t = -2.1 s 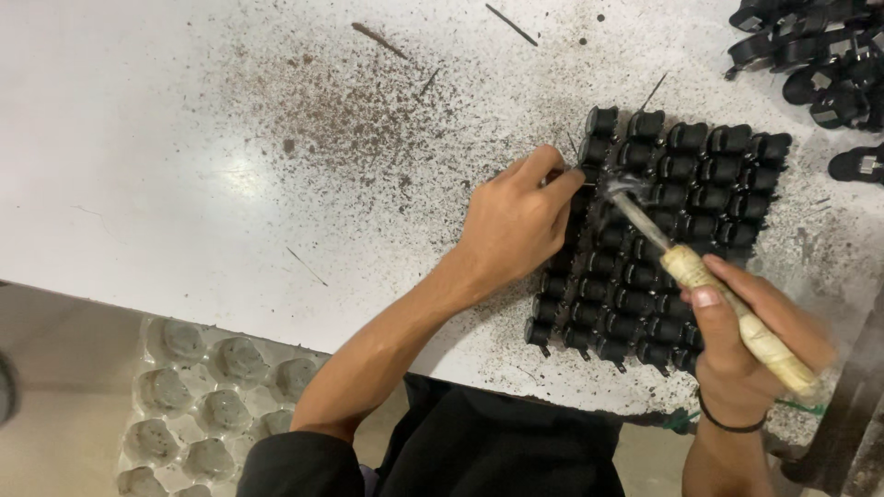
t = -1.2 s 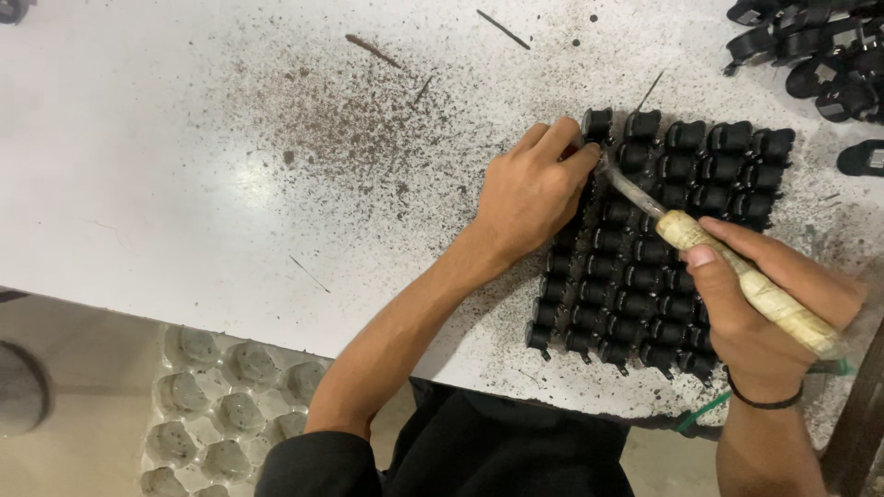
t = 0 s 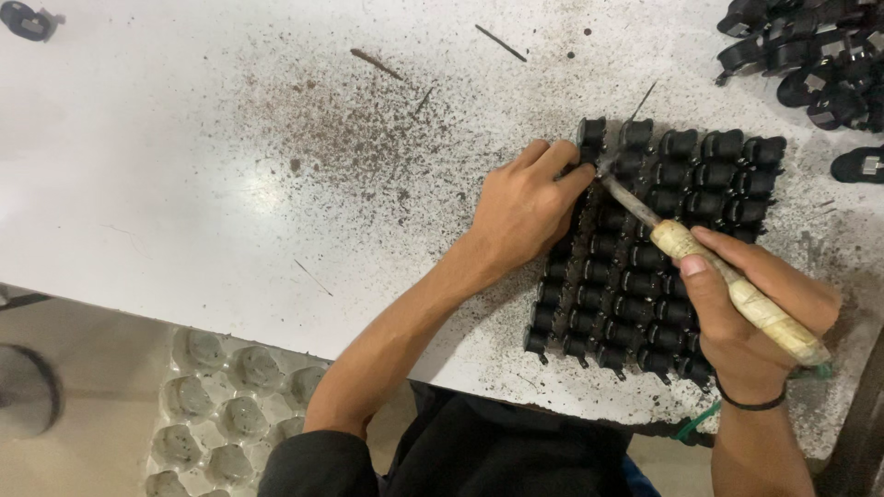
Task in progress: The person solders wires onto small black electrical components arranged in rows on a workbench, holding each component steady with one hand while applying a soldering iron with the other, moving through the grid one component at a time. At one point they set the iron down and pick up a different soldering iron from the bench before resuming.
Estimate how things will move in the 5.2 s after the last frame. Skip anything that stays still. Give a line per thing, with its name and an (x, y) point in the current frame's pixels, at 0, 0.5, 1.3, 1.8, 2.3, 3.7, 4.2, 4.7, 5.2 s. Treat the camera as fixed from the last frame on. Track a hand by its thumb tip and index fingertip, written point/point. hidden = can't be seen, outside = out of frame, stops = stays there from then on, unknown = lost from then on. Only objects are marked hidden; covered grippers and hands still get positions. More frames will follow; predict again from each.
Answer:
cream taped-handle soldering iron: (711, 269) (712, 264) (715, 260) (753, 275) (711, 307) (697, 344) (684, 343) (677, 358) (653, 379)
thin solder wire: (597, 174) (595, 162) (596, 161) hidden hidden (573, 225) (581, 232) (570, 235) (557, 246)
left hand: (567, 187)/(585, 169) (588, 167)/(590, 153) (588, 165)/(591, 152) (573, 162)/(581, 141) (567, 139)/(587, 123) (538, 235)/(560, 218) (556, 244)/(571, 228) (553, 241)/(564, 228) (539, 248)/(549, 240)
right hand: (690, 246)/(707, 231) (693, 243)/(708, 220) (696, 237)/(705, 224) (741, 257)/(744, 236) (709, 297)/(720, 276) (686, 329)/(704, 311) (663, 323)/(683, 310) (648, 333)/(674, 308) (639, 367)/(657, 344)

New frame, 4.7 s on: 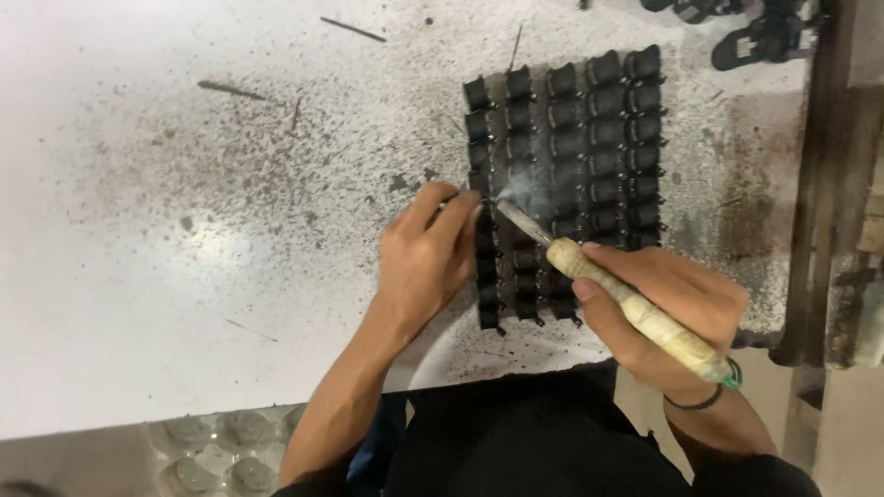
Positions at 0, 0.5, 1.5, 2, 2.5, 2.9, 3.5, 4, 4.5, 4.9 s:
cream taped-handle soldering iron: (610, 290) (599, 315) (569, 320) (628, 306) (612, 320) (604, 301) (605, 301) (618, 324) (615, 341) (593, 356)
thin solder wire: (485, 200) (478, 214) (493, 219) (473, 220) (489, 223) (493, 218) (493, 209) (490, 209) (497, 249) (494, 250)
left hand: (471, 211)/(476, 195) (463, 222)/(468, 211) (478, 238)/(486, 222) (466, 227)/(467, 212) (469, 236)/(476, 219) (482, 227)/(483, 210) (486, 215)/(485, 202) (481, 214)/(485, 201) (477, 263)/(487, 243) (478, 268)/(486, 245)
right hand: (578, 274)/(595, 242) (582, 308)/(594, 280) (547, 312)/(562, 282) (607, 296)/(615, 270) (599, 313)/(612, 286) (590, 297)/(601, 268) (589, 296)/(600, 267) (606, 317)/(615, 287) (597, 328)/(608, 301) (568, 339)/(581, 309)

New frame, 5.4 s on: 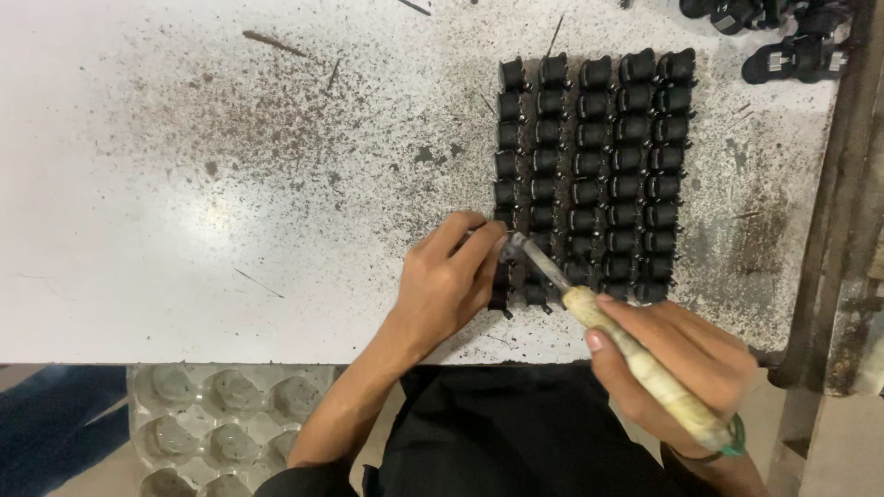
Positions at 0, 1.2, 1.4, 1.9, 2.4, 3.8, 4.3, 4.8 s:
cream taped-handle soldering iron: (617, 340) (588, 379) (638, 380) (618, 403) (601, 405) (599, 426) (592, 425) (720, 411)
thin solder wire: (507, 232) (517, 263) (500, 263) (508, 291) (518, 296) (511, 316) (513, 311) hidden
left hand: (493, 244)/(499, 228) (502, 282)/(512, 258) (480, 279)/(487, 261) (485, 305)/(499, 284) (494, 318)/(511, 291) (489, 336)/(502, 315) (494, 329)/(501, 310) (256, 476)/outside
right hand: (596, 325)/(608, 299) (567, 361)/(585, 333) (612, 362)/(624, 331) (610, 402)/(623, 372) (587, 394)/(600, 367) (587, 420)/(602, 396) (575, 410)/(591, 386) (713, 399)/(719, 379)

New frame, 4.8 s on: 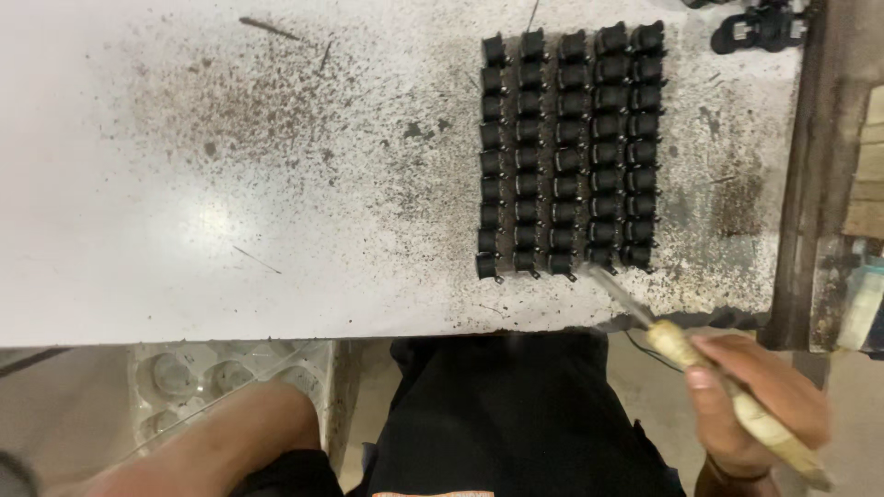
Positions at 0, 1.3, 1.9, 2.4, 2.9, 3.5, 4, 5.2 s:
cream taped-handle soldering iron: (707, 376) outside outside outside outside outside outside hidden
soldering iron with blue handle and short cream collar: hidden outside (880, 247) (862, 373) outside outside outside hidden
soldering iron with blue handle and long cream grip: hidden outside outside outside outside outside (642, 258) (627, 366)
thin solder wire: hidden hidden hidden hidden hidden hidden (619, 276) (490, 276)
left hand: (254, 418)/(215, 446) (562, 406)/(564, 402) (546, 352)/(547, 348) (560, 362)/(564, 357) (541, 337)/(545, 332) (555, 326)/(561, 322) (638, 286)/(643, 284) (474, 294)/(483, 273)

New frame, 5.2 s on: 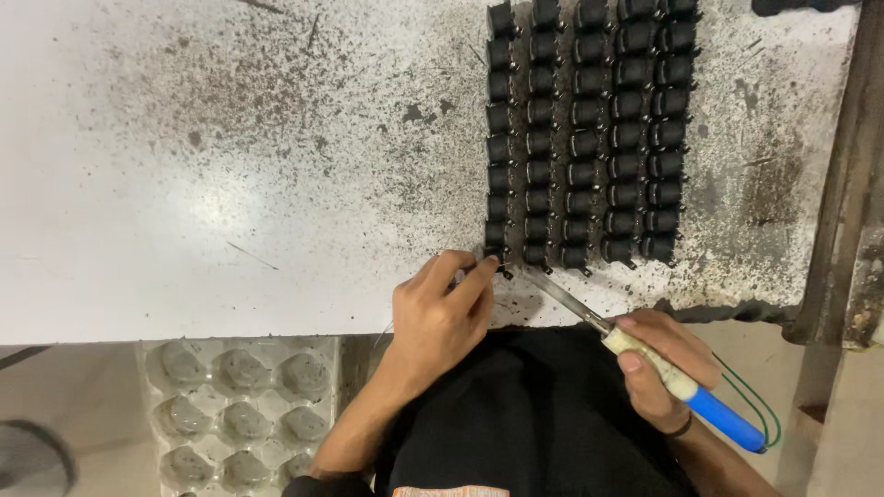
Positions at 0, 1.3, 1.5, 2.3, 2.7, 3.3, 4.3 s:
soldering iron with blue handle and long cream grip: (644, 358) (638, 369) (635, 368) (693, 359) (637, 344) (627, 346) (640, 341)
thin solder wire: (500, 265) (497, 264) (499, 264) (502, 251) (504, 244) (505, 239) (510, 239)
left hand: (483, 284)/(493, 262) (489, 291)/(496, 264) (482, 288)/(495, 264) (487, 282)/(496, 265) (486, 258)/(497, 238) (490, 258)/(501, 240) (494, 254)/(501, 239)
right hand: (629, 355)/(626, 323) (615, 361)/(616, 326) (613, 362)/(615, 325) (667, 352)/(663, 325) (625, 340)/(626, 308) (620, 340)/(622, 308) (630, 335)/(629, 301)

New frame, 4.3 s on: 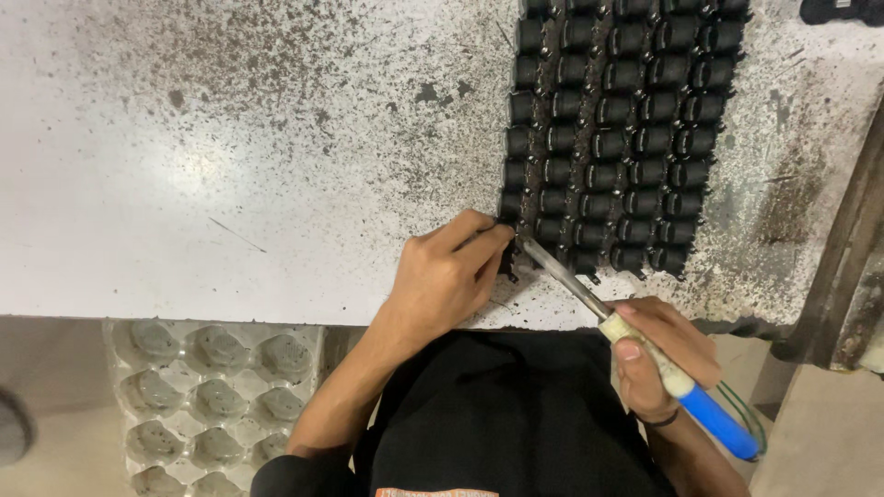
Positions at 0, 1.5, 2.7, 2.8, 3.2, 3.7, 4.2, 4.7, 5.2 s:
soldering iron with blue handle and long cream grip: (638, 348) (649, 318) (674, 299) (661, 290) (651, 290) (650, 284) (664, 285) (659, 282) (664, 246)
thin solder wire: (515, 233) (524, 207) (533, 236) (546, 170) (531, 179) (525, 174) (528, 172) (530, 166) (539, 127)
left hand: (497, 247)/(506, 233) (503, 228)/(515, 205) (489, 230)/(515, 203) (490, 198)/(518, 169) (504, 193)/(520, 178) (508, 192)/(519, 180) (514, 197)/(516, 180) (509, 190)/(518, 175) (495, 154)/(528, 106)
right hand: (628, 341)/(629, 306) (649, 320)/(649, 285) (683, 298)/(699, 269) (663, 291)/(671, 264) (645, 287)/(650, 259) (652, 282)/(655, 253) (655, 281)/(665, 254) (653, 274)/(652, 248) (667, 241)/(658, 219)

